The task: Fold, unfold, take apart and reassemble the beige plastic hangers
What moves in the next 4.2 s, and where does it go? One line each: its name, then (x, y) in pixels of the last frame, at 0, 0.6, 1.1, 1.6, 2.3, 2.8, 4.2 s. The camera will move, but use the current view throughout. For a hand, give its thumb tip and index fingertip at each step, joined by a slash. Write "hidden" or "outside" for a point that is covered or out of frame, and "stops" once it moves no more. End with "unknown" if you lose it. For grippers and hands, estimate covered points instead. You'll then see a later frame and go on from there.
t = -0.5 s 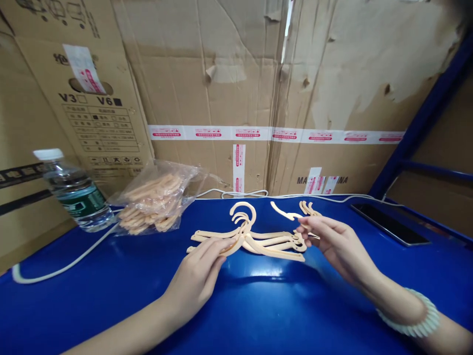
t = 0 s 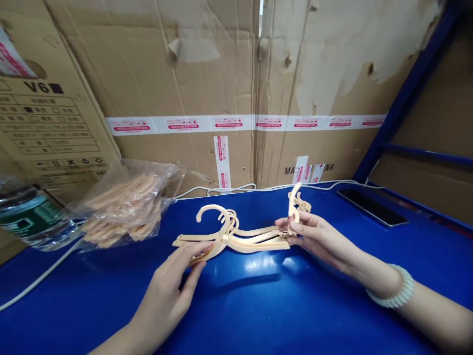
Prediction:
beige plastic folding hanger: (225, 239) (221, 247) (225, 253) (222, 240) (226, 251) (227, 251) (237, 227)
beige plastic folding hanger: (231, 235) (231, 235) (231, 235) (231, 235) (231, 235) (228, 244) (238, 223)
beige plastic folding hanger: (234, 231) (234, 231) (234, 231) (234, 231) (234, 231) (230, 239) (239, 219)
beige plastic folding hanger: (236, 228) (236, 228) (236, 228) (236, 228) (236, 228) (232, 234) (240, 215)
beige hanger end piece: (294, 205) (294, 219) (293, 220) (297, 217) (301, 245) (287, 238) (293, 209)
left hand: (202, 261)/(212, 247) (199, 261)/(212, 251) (200, 266)/(216, 257) (205, 266)/(215, 252) (201, 266)/(212, 265) (205, 265)/(213, 248) (220, 238)/(225, 219)
right hand: (289, 224)/(289, 226) (286, 236)/(286, 235) (283, 239)/(289, 239) (281, 233)/(289, 234) (304, 239)/(304, 240) (284, 245)/(272, 231) (281, 198)/(280, 192)

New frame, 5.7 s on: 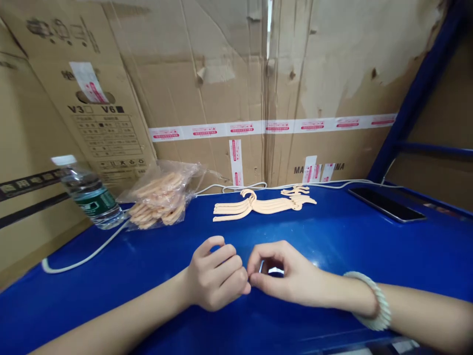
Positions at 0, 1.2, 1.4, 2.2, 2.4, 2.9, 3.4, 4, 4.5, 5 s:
beige hanger end piece: hidden hidden hidden hidden hidden hidden hidden (287, 189) (288, 177) (241, 230)
left hand: (246, 282)/(237, 279) (257, 286)/(242, 289) (255, 292)/(249, 291) (258, 290)/(242, 291) (256, 290)/(238, 292) (240, 259)/(251, 260) (239, 258)/(249, 264) (240, 260)/(249, 267) (239, 261)/(249, 267) (248, 244)/(244, 244)
right hand: (249, 276)/(249, 282) (262, 292)/(262, 297) (270, 297)/(268, 297) (261, 287)/(262, 286) (262, 291)/(263, 290) (279, 312)/(292, 321) (277, 234)/(270, 240) (283, 190)/(283, 186) (281, 177)/(284, 179) (237, 216)/(240, 214)

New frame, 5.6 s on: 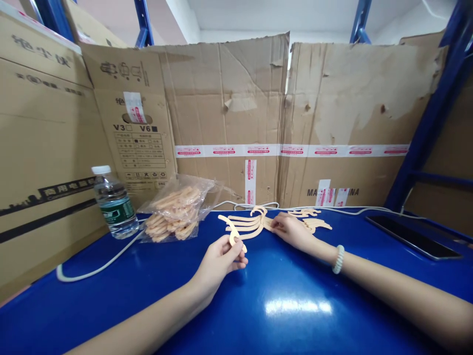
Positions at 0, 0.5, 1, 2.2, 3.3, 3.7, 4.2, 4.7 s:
beige plastic folding hanger: (263, 225) (276, 226) (292, 226) (286, 237) (280, 234) (278, 243) (276, 239) (277, 236)
beige hanger end piece: (317, 225) (336, 243) hidden (336, 240) (348, 252) (352, 253) hidden hidden
beige hanger end piece: (234, 233) (218, 235) (222, 232) (219, 236) (217, 266) (207, 273) (209, 252) (211, 248)
left hand: (250, 241)/(241, 249) (242, 237)/(235, 240) (242, 233)/(235, 238) (238, 242)/(231, 244) (275, 307)/(283, 314) (269, 305)/(276, 282) (263, 288)/(267, 270) (263, 283)/(266, 267)
right hand: (273, 229)/(273, 231) (285, 231)/(284, 228) (299, 233)/(294, 232) (298, 242)/(294, 244) (288, 242)/(286, 243) (291, 258)/(287, 253) (321, 251)/(322, 254) (317, 245)/(316, 246)

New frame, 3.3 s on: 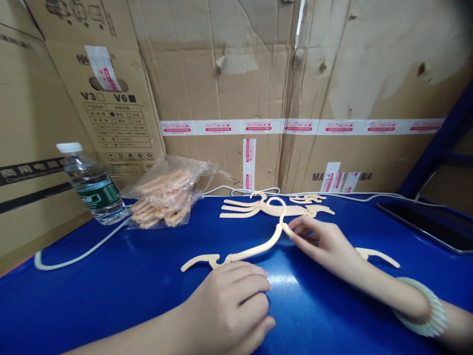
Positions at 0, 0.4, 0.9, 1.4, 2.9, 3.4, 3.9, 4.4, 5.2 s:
beige plastic folding hanger: (281, 227) (274, 236) (271, 231) (271, 226) stops
beige hanger end piece: (373, 254) (375, 253) hidden hidden (335, 232) (337, 230) (346, 231) stops
beige hanger end piece: (205, 259) (194, 265) (199, 241) (201, 237) (202, 232) stops
beige hanger end piece: hidden hidden hidden hidden hidden hidden hidden (305, 195) (267, 218)
left hand: (270, 311)/(280, 317) (264, 303)/(273, 277) (258, 283)/(263, 262) (257, 277)/(262, 259) (256, 278)/(262, 255) (258, 279)/(262, 255) (262, 293)/(271, 270) (263, 304)/(279, 285) (255, 258)/(256, 241)
right hand: (289, 233)/(287, 232) (291, 249)/(287, 243) (326, 242)/(327, 244) (322, 234)/(320, 235) (340, 229)/(340, 230) (340, 225)/(341, 229) (334, 200)/(325, 202) (301, 198)/(300, 194) (266, 214)/(270, 219)

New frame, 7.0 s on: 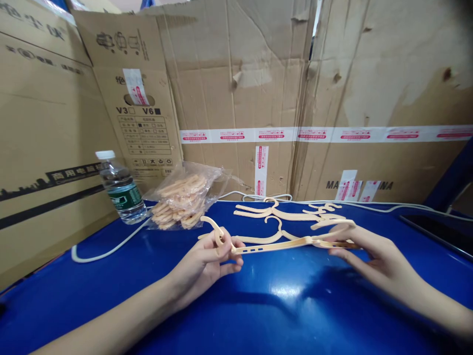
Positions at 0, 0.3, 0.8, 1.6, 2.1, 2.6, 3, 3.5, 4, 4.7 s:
beige plastic folding hanger: (308, 241) (309, 244) (306, 244) (300, 253) (292, 237) (299, 213) (286, 239) (283, 237) stops
beige hanger end piece: (217, 230) (219, 231) (218, 230) (213, 232) (206, 234) (214, 223) (217, 252) (216, 242) (203, 243) hidden
left hand: (237, 242)/(228, 247) (237, 246)/(230, 249) (236, 242)/(229, 248) (237, 246)/(228, 249) (237, 244)/(226, 248) (240, 248)/(238, 250) (257, 305)/(274, 286) (250, 286)/(259, 262) (232, 263)/(244, 241) (229, 246)/(241, 241)
right hand: (332, 250)/(326, 244) (334, 252)/(327, 247) (333, 253)/(325, 250) (330, 259)/(324, 255) (327, 260)/(317, 252) (329, 245)/(321, 238) (319, 255)/(320, 261) (326, 244)/(315, 243) (332, 243)/(326, 239) (329, 239)/(326, 239)

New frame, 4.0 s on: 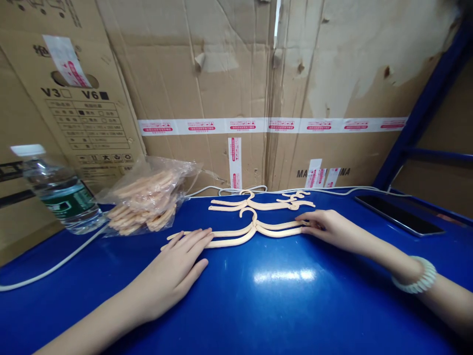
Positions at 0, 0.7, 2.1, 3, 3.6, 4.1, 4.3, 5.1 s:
beige hanger end piece: (170, 246) hidden (180, 239) stops
beige hanger end piece: hidden hidden (294, 194) (294, 194) (294, 194) (294, 194) (297, 194) (239, 219)
left hand: (203, 261)/(216, 237) (200, 244)/(213, 238) (201, 263)/(209, 279) (202, 266)/(211, 288) (204, 269)/(213, 292) (230, 281)/(252, 301) (229, 280)/(252, 297) (241, 258)/(239, 246)
right hand: (300, 228)/(295, 224) (297, 224)/(295, 225) (288, 240)/(281, 241) (287, 243)/(280, 244) (292, 226)/(286, 228) (294, 194)/(295, 191) (294, 196)/(295, 193) (250, 225)/(247, 227)

